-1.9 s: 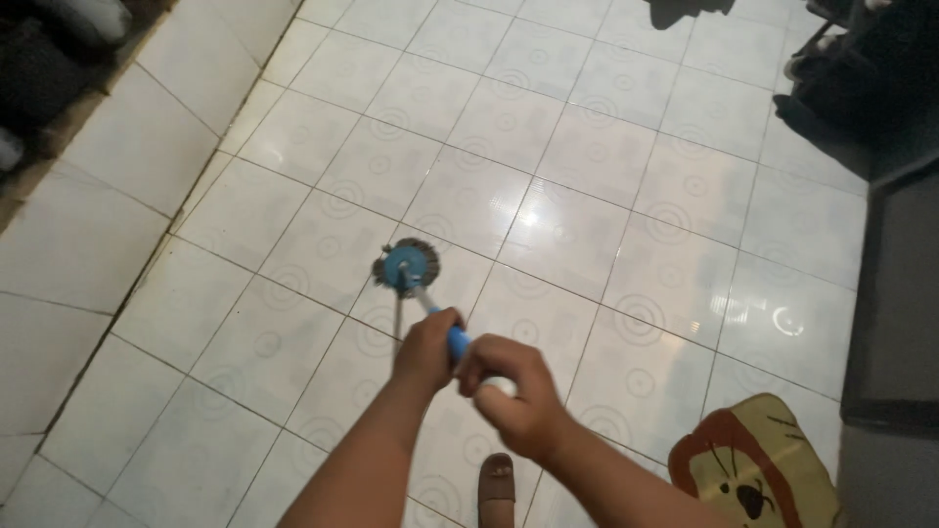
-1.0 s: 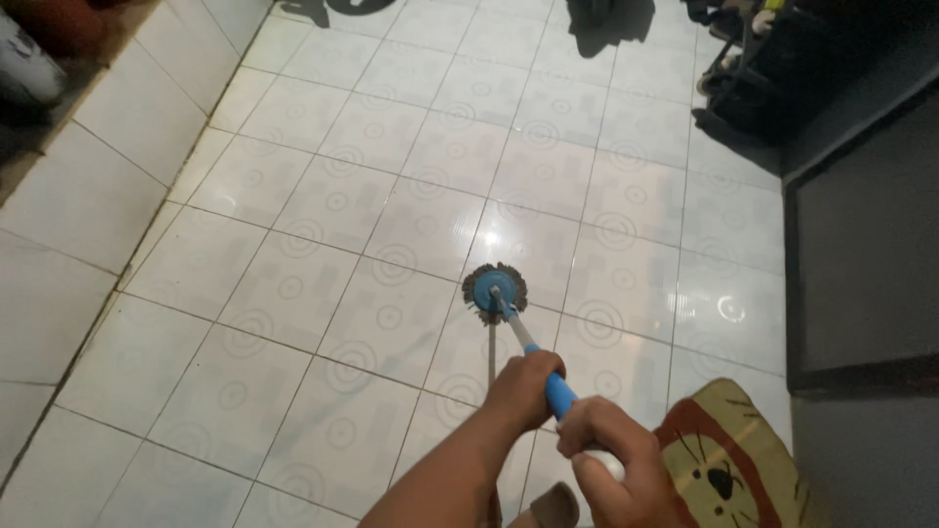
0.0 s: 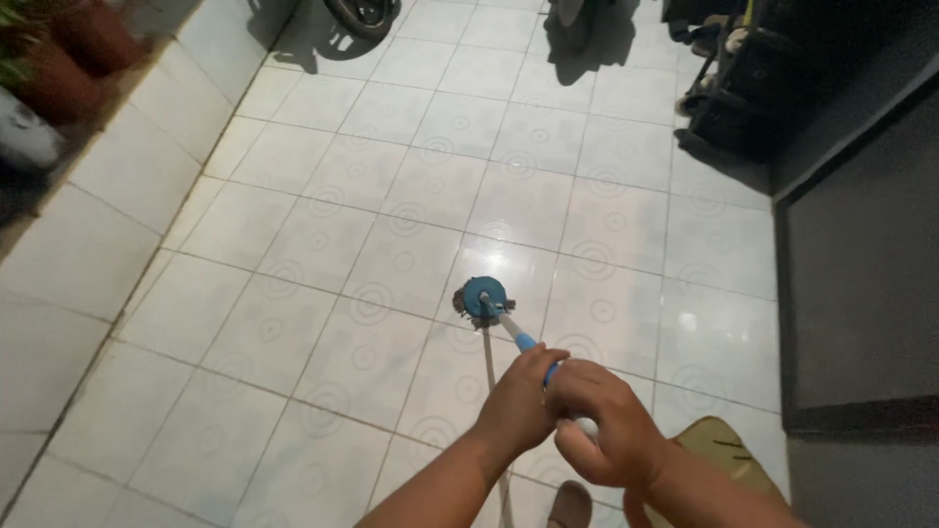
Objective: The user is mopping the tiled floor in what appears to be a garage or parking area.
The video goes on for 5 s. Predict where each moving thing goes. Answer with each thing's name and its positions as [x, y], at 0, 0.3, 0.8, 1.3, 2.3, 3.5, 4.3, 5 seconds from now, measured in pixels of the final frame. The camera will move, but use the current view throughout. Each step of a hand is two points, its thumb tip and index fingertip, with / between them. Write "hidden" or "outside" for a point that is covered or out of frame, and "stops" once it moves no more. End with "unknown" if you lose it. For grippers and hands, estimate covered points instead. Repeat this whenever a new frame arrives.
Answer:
blue spin mop: [518, 334] [540, 298] [583, 310] [571, 295] [345, 248] [614, 271] [697, 368] [773, 392]
left hand: [571, 395]/[564, 351] [588, 337]/[588, 330] [661, 358]/[650, 353] [610, 357]/[614, 346] [396, 286]/[387, 278] [635, 329]/[635, 324] [686, 426]/[697, 420] [762, 492]/[789, 458]
right hand: [576, 427]/[561, 411] [596, 349]/[583, 338] [652, 381]/[671, 385] [655, 401]/[658, 399] [410, 278]/[395, 275] [597, 326]/[596, 320] [713, 482]/[719, 465] outside/[818, 527]

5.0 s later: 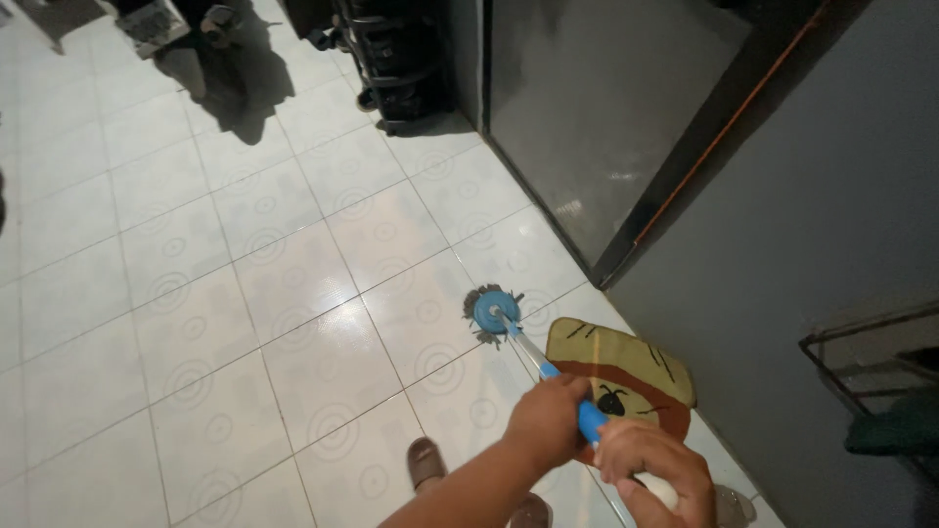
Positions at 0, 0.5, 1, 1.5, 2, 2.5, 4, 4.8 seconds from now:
blue spin mop: [540, 361] [502, 264] [531, 281] [457, 295] [430, 371] [412, 357] [380, 255] [440, 197]
left hand: [588, 441]/[587, 393] [542, 311]/[540, 295] [579, 326]/[581, 310] [479, 331]/[482, 320] [457, 405]/[458, 384] [450, 393]/[450, 375] [422, 282]/[423, 278] [468, 231]/[464, 223]
right hand: [625, 487]/[622, 483] [561, 325]/[554, 327] [629, 317]/[613, 315] [491, 364]/[484, 363] [482, 478]/[475, 475] [472, 460]/[465, 453] [412, 292]/[407, 290] [484, 224]/[476, 224]

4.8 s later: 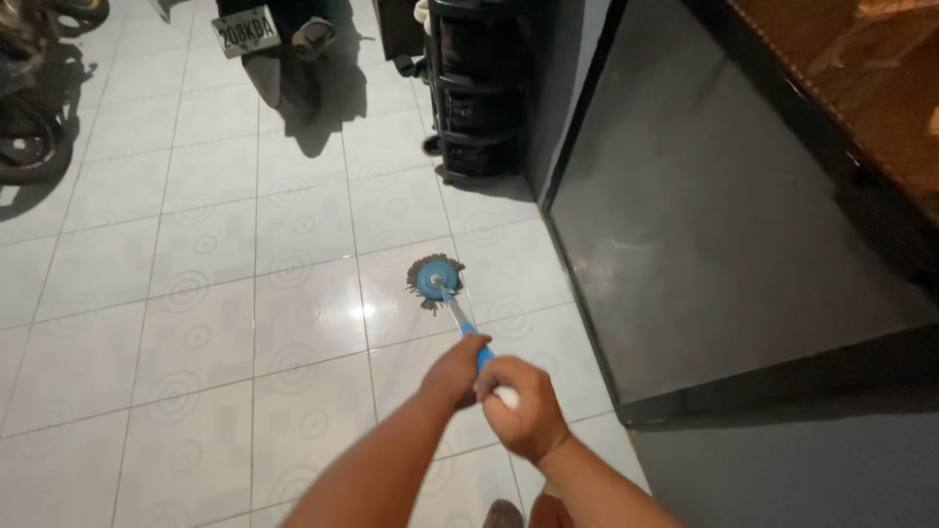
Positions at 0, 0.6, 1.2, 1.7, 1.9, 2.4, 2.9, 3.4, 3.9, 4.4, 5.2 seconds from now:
blue spin mop: [464, 323] [496, 334] [460, 234] [489, 256] [465, 221] [385, 237] [431, 283] [467, 290] [445, 267] [319, 318] [154, 343]
left hand: [487, 352]/[486, 337] [535, 383]/[535, 364] [482, 294]/[489, 281] [521, 318]/[529, 309] [496, 279]/[501, 268] [428, 282]/[429, 276] [483, 329]/[484, 320] [516, 333]/[514, 322] [495, 308]/[496, 297] [389, 340]/[386, 330] [237, 368]/[231, 357]
right hand: [498, 399]/[490, 393] [567, 429]/[554, 420] [476, 295]/[469, 290] [532, 321]/[523, 312] [486, 263]/[473, 255] [415, 277]/[407, 275] [483, 335]/[480, 337] [506, 358]/[515, 355] [514, 331]/[509, 322] [415, 357]/[410, 350] [204, 386]/[195, 383]

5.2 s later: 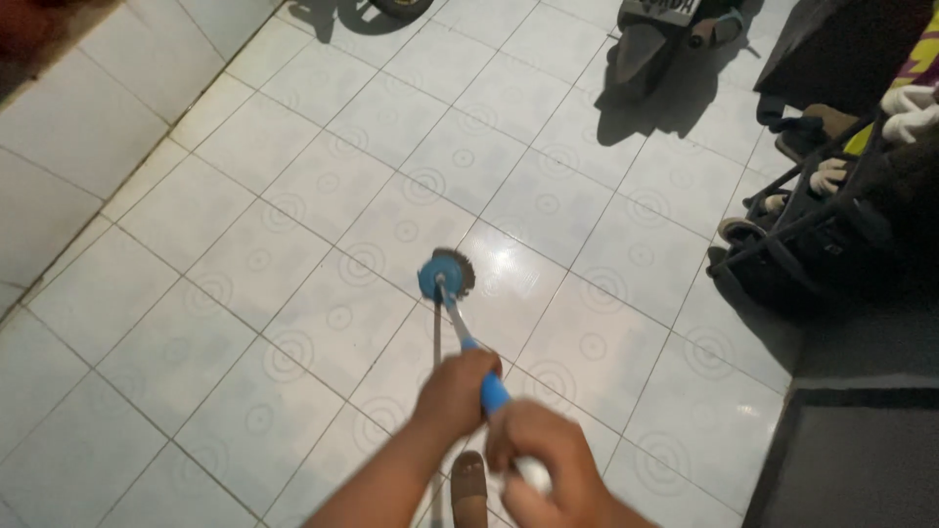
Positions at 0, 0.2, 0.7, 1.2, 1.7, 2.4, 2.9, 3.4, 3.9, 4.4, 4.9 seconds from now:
blue spin mop: [465, 337] [468, 340] [468, 304] [577, 358] [579, 283] [656, 326] [642, 300] [535, 260] [489, 227] [529, 217] [507, 207]
left hand: [491, 386]/[494, 374] [501, 407]/[505, 387] [501, 365]/[504, 344] [616, 423]/[622, 412] [601, 334]/[600, 324] [680, 380]/[675, 367] [669, 348]/[668, 342] [556, 310]/[560, 298] [522, 280]/[520, 268] [565, 283]/[565, 265] [538, 269]/[539, 252]
right hand: [519, 479]/[512, 466] [522, 479]/[542, 483] [536, 429]/[525, 415] [662, 494]/[675, 511] [664, 391]/[645, 377] [751, 446]/[757, 450] [768, 426]/[760, 411] [634, 345]/[619, 338] [551, 290]/[536, 283] [591, 302]/[578, 290] [555, 275]/[542, 265]

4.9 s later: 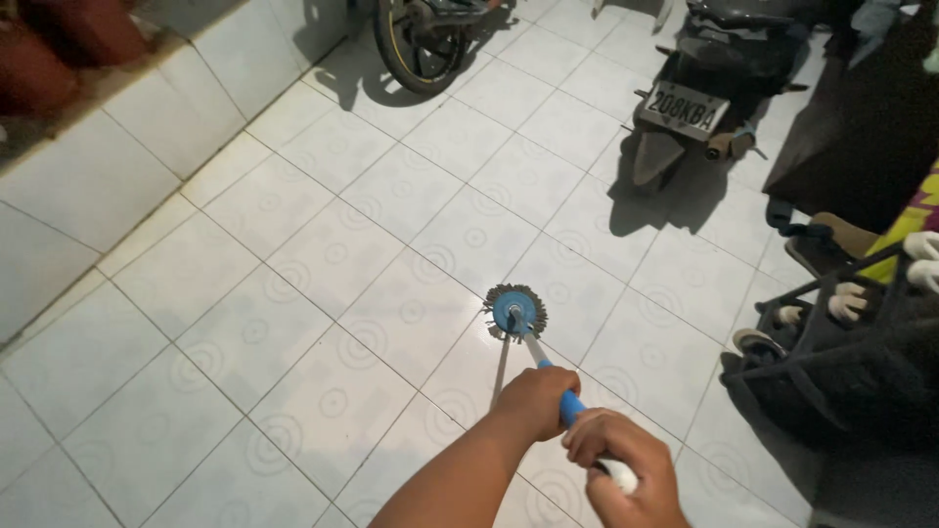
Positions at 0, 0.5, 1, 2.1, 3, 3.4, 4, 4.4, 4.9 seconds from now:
blue spin mop: [540, 359] [414, 389] [450, 459] [337, 321] [430, 331] [419, 297] [497, 359] [426, 337] [458, 346]
left hand: [568, 418]/[570, 398] [448, 429]/[445, 414] [494, 492]/[491, 471] [390, 355]/[386, 345] [486, 385]/[484, 365] [452, 350]/[446, 309] [566, 415]/[554, 380] [474, 389]/[462, 347] [505, 412]/[496, 358]
right hand: [606, 474]/[592, 461] [474, 511]/[461, 504] outside [388, 385]/[375, 381] [483, 417]/[494, 365] [452, 374]/[455, 349] [603, 452]/[608, 405] [492, 415]/[491, 388] [519, 443]/[513, 411]

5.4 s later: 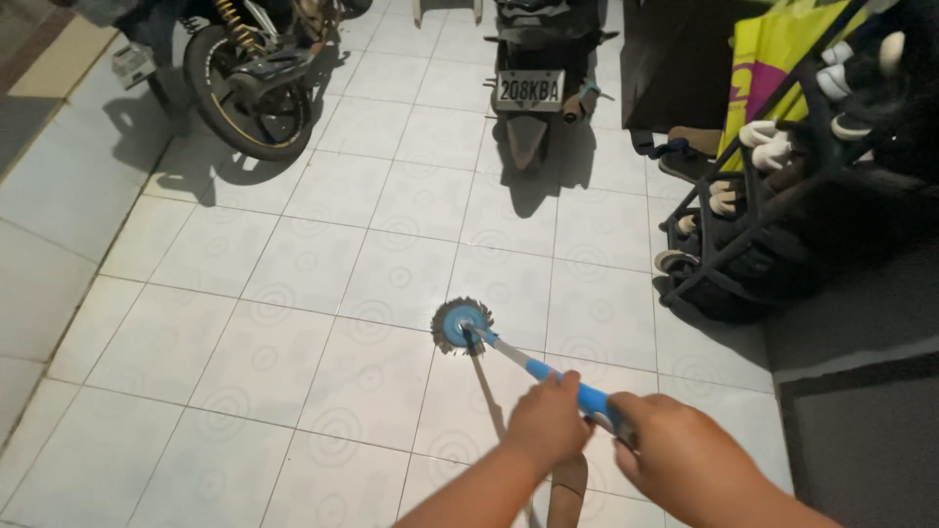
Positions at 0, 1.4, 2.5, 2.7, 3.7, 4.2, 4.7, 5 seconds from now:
blue spin mop: [528, 364] [566, 288] [494, 264] [470, 246] [460, 217] [456, 191] [463, 173] [459, 177]
left hand: [593, 420]/[572, 387] [593, 333]/[588, 314] [528, 307]/[523, 289] [503, 292]/[499, 271] [524, 247]/[510, 232] [471, 227]/[461, 191] [457, 193]/[429, 134] [469, 214]/[458, 143]
right hand: [619, 453]/[612, 412] [635, 345]/[633, 327] [572, 306]/[562, 293] [542, 286]/[539, 275] [544, 205]/[554, 190] [488, 198]/[495, 188] [528, 183]/[524, 164] [500, 191]/[497, 175]

